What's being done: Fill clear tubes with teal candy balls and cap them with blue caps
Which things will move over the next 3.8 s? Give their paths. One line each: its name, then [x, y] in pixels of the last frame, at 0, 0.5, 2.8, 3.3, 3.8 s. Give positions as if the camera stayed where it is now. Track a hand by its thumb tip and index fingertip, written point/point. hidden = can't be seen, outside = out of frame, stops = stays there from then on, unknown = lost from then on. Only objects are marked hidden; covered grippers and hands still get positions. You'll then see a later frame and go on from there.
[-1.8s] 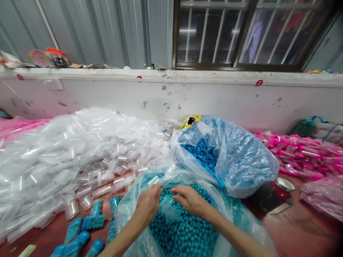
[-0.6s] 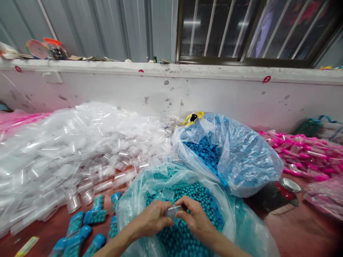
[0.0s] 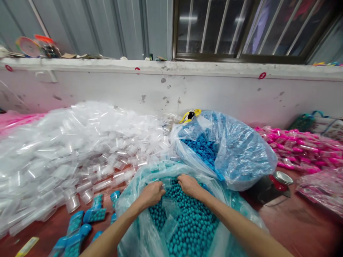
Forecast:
right hand: [179, 183]/[176, 185] [174, 181]/[169, 180] unknown

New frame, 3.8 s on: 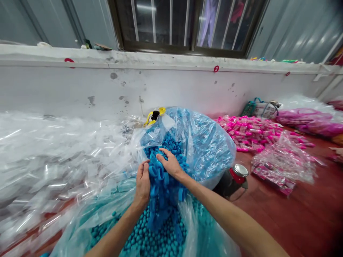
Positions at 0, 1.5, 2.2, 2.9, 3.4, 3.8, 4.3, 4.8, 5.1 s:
bunch of blue caps: [162, 187] [160, 223] [145, 230] stops
left hand: [146, 166]/[149, 163] [151, 210]/[157, 201] [113, 248]/[125, 236] [109, 255]/[116, 241] outside outside/[148, 254] outside outside/[136, 256] outside
right hand: [156, 156]/[158, 149] [175, 207]/[169, 205] outside outside [155, 241]/[155, 242] [161, 253]/[155, 246] outside [142, 232]/[141, 227] [137, 251]/[136, 233]

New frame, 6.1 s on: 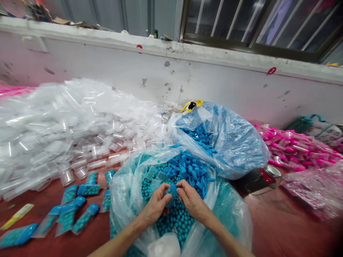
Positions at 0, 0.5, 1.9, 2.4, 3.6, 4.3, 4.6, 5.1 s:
clear plastic tube: [170, 197] [170, 198] [170, 204] [148, 199] hidden hidden hidden hidden
blue cap: [173, 188] [173, 190] [169, 192] [151, 192] hidden hidden hidden hidden
clear plastic tube: hidden hidden hidden hidden [161, 195] [173, 192] stops
blue cap: hidden hidden hidden hidden hidden [193, 182] [183, 183] [177, 185]
left hand: [173, 194]/[172, 191] [175, 193]/[175, 183] [174, 194]/[175, 192] [150, 194]/[155, 187] [163, 204]/[167, 196] [179, 193]/[177, 190] [180, 191]/[177, 188] [179, 188]/[175, 179]
right hand: [177, 188]/[175, 190] [178, 191]/[176, 196] [164, 216]/[168, 187] [166, 214]/[168, 181] [184, 183]/[184, 174] [191, 185]/[186, 184] [184, 185]/[179, 179] [183, 187]/[178, 193]

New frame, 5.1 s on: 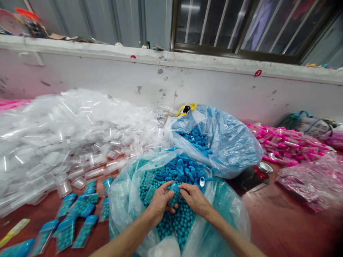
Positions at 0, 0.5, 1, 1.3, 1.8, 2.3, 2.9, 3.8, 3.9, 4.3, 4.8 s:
left hand: [177, 191]/[173, 183] [176, 191]/[174, 182] [176, 193]/[176, 186] [177, 193]/[178, 186] [178, 195]/[179, 189] [176, 198]/[178, 189] [176, 193]/[178, 190] [179, 194]/[179, 183] [179, 193]/[179, 185] [175, 191]/[175, 185] [176, 192]/[175, 178]
right hand: [181, 189]/[176, 196] [181, 191]/[176, 198] [181, 195]/[182, 206] [181, 196]/[181, 207] [181, 193]/[174, 193] [181, 198]/[177, 207] [179, 200]/[173, 197] [184, 187]/[180, 192] [183, 188]/[180, 195] [185, 184]/[183, 175] [167, 223]/[173, 178]

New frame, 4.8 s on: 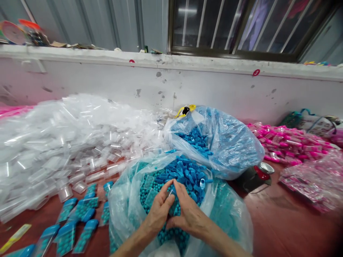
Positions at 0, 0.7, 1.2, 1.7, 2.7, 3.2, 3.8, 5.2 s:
clear plastic tube: [172, 202] [172, 206] [164, 212] [140, 213] [90, 214] stops
blue cap: [172, 190] [172, 194] [162, 198] [142, 200] [98, 206] stops
clear plastic tube: [151, 197] [151, 197] [151, 197] [151, 197] [170, 193] [165, 197] [169, 199] [168, 204]
blue cap: hidden hidden hidden hidden hidden [179, 188] [171, 189] [169, 192]
left hand: [175, 194]/[174, 181] [178, 197]/[177, 191] [168, 199]/[167, 196] [99, 203]/[102, 194] [173, 198]/[175, 198] [171, 191]/[167, 192] [173, 194]/[172, 187] [173, 199]/[172, 186]
right hand: [167, 226]/[173, 180] [167, 225]/[172, 183] [158, 229]/[163, 191] [167, 209]/[163, 203] [176, 191]/[176, 188] [181, 195]/[178, 184] [176, 189]/[170, 187] [163, 224]/[169, 183]

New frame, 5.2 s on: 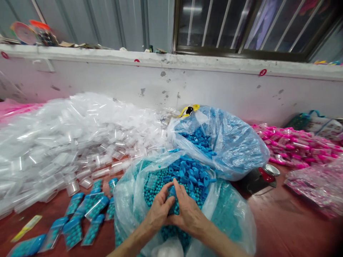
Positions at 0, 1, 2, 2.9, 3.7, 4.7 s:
clear plastic tube: [152, 182] [152, 182] [179, 194] [170, 193] [173, 198] [172, 200]
blue cap: hidden hidden [189, 190] [179, 189] [175, 189] [171, 190]
left hand: [177, 197]/[176, 184] [122, 190]/[124, 183] [184, 194]/[183, 193] [177, 188]/[174, 190] [179, 193]/[175, 184] [176, 192]/[174, 186]
right hand: [167, 221]/[173, 181] [171, 189]/[167, 186] [191, 194]/[187, 189] [185, 192]/[179, 190] [181, 193]/[175, 195] [167, 218]/[168, 186]

